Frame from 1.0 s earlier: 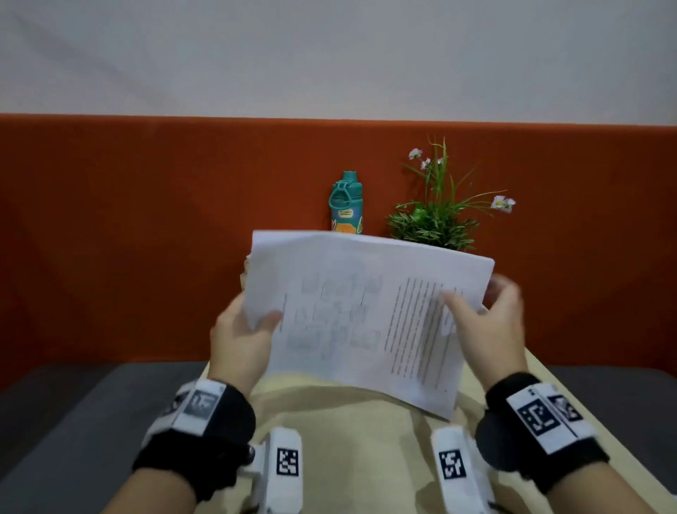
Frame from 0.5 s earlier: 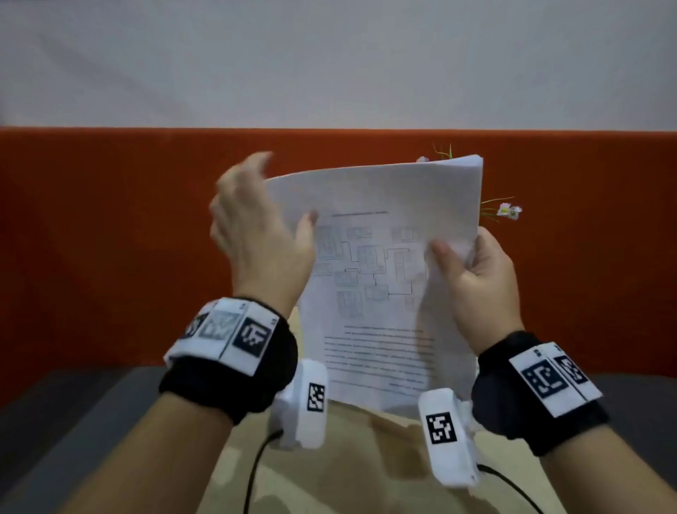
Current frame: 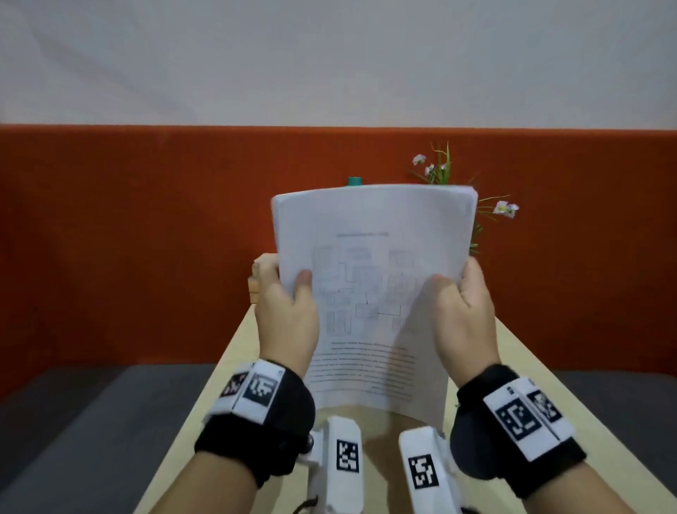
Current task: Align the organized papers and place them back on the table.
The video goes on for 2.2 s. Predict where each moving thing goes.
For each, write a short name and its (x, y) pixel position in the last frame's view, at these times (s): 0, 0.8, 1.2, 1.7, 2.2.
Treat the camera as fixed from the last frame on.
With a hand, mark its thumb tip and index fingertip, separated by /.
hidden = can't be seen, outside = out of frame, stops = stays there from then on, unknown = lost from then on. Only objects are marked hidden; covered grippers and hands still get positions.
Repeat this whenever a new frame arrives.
stack of white printed papers: (372, 299) (372, 307) (379, 294) (379, 304) (501, 390)
left hand: (304, 264)/(298, 261) (301, 307)/(300, 292) (299, 278)/(297, 262) (308, 349)/(317, 337) (443, 396)/(440, 393)
right hand: (438, 272)/(426, 259) (444, 291)/(429, 289) (452, 272)/(436, 265) (445, 353)/(433, 350) (583, 396)/(567, 389)

